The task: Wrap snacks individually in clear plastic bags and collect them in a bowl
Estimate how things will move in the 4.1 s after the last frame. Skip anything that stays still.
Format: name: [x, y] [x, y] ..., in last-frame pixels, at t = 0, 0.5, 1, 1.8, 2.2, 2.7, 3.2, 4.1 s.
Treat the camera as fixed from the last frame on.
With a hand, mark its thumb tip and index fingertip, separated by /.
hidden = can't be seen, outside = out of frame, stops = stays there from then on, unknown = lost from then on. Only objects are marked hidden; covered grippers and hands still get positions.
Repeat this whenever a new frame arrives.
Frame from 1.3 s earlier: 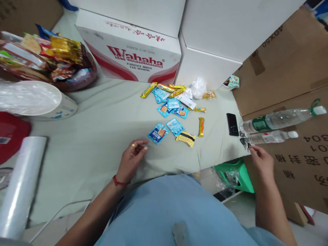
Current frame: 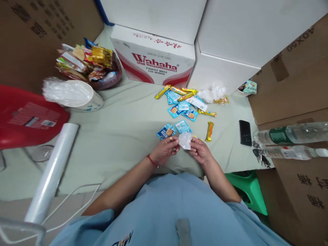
white paper bowl: [83, 96] [83, 96] [83, 96] [75, 93] [153, 123] [168, 133] [169, 136] [172, 139]
small crumpled clear plastic wrap: [185, 141] [178, 138] [175, 141] [185, 140] [171, 152] [177, 158] stops
large crinkled clear plastic wrap: [61, 92] [61, 92] [61, 92] [53, 91] [141, 125] [165, 133] [168, 137] [169, 142]
left hand: [181, 140]/[178, 143] [175, 144]/[175, 144] [166, 136]/[164, 140] [100, 93]/[89, 95] [154, 133]/[157, 135] [161, 146]/[167, 144] [162, 147]/[170, 144] [165, 149]/[168, 145]
right hand: [188, 143]/[187, 140] [180, 138]/[182, 141] [186, 139]/[187, 141] [190, 142]/[190, 143] [178, 157]/[172, 151] [169, 135]/[169, 127] [172, 137]/[170, 132] [169, 141]/[168, 136]

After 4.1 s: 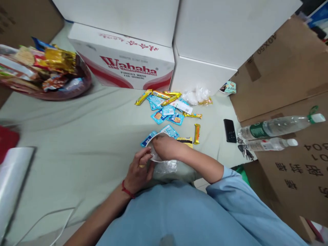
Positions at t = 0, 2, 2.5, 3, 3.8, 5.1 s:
translucent pink plastic bowl: [54, 82] [54, 82] [54, 82] [54, 82] [63, 83] hidden
large crinkled clear plastic wrap: [155, 152] [200, 104] stops
bunch of assorted wrapped snacks: [38, 67] [38, 67] [38, 67] [38, 67] [47, 69] hidden
right hand: [156, 150]/[154, 145] [224, 99]/[228, 100] [223, 85]/[222, 86] [210, 107]/[210, 108] [215, 141]/[215, 135] [208, 153]/[204, 152]

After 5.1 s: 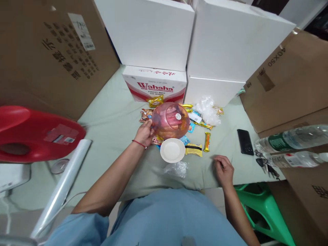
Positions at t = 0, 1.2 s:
white paper bowl: [173, 150] [170, 158]
right hand: [217, 161]/[213, 159] [269, 170]/[270, 163]

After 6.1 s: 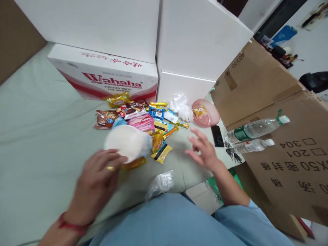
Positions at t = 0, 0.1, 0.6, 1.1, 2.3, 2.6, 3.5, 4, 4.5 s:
white paper bowl: [127, 143] [166, 149] [223, 101] [213, 101] [210, 98] [210, 98] hidden hidden hidden
large crinkled clear plastic wrap: [185, 112] [185, 112] [185, 112] [185, 112] [189, 115] [180, 170] [159, 168] [139, 149] [143, 178]
long golden cake packet: [134, 163] [134, 163] [137, 173] [133, 171] [124, 163] stops
small golden cake packet: [157, 142] [157, 142] [157, 142] [157, 142] [157, 142] [157, 142] [157, 142] [157, 142] [170, 131]
left hand: [116, 165]/[125, 161] [149, 163]/[162, 161] [130, 180]/[133, 171] [125, 189]/[133, 176] unknown
right hand: [190, 147]/[186, 136] [185, 161]/[175, 156] [230, 100]/[228, 101] [210, 99]/[208, 99] [195, 110]/[198, 113] [199, 125]/[197, 127] unknown

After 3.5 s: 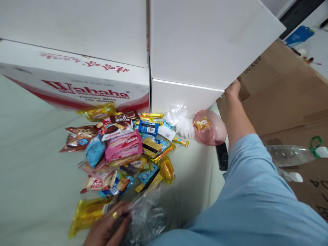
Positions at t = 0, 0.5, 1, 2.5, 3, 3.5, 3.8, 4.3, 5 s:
large crinkled clear plastic wrap: [145, 210] [117, 188] [118, 230] outside [121, 222] [113, 239] [123, 240] [136, 239] [126, 234]
small golden cake packet: [167, 169] [167, 169] [167, 151] [171, 156] stops
left hand: [129, 216]/[133, 211] [99, 218]/[107, 204] [92, 225]/[96, 225] outside [100, 243]/[104, 234] outside outside outside/[99, 237] [113, 235]/[104, 240]

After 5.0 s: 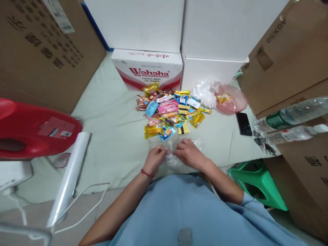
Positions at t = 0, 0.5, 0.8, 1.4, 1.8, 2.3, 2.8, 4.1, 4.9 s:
large crinkled clear plastic wrap: [174, 153] [173, 159] [176, 160] [177, 158] [179, 164] [172, 157] [181, 156] [171, 160] [181, 159]
left hand: [169, 147]/[164, 152] [148, 170]/[142, 167] [134, 150]/[140, 152] [153, 151]/[151, 150] [166, 165]/[168, 149] [151, 144]/[146, 135] [166, 160]/[167, 147] [150, 175]/[156, 161] [165, 154]/[169, 145]
right hand: [176, 154]/[173, 155] [201, 179]/[193, 180] [225, 151]/[220, 148] [198, 135]/[196, 137] [176, 152]/[171, 134] [186, 140]/[189, 142] [202, 139]/[205, 139] [189, 149]/[186, 141] [167, 118]/[167, 116]

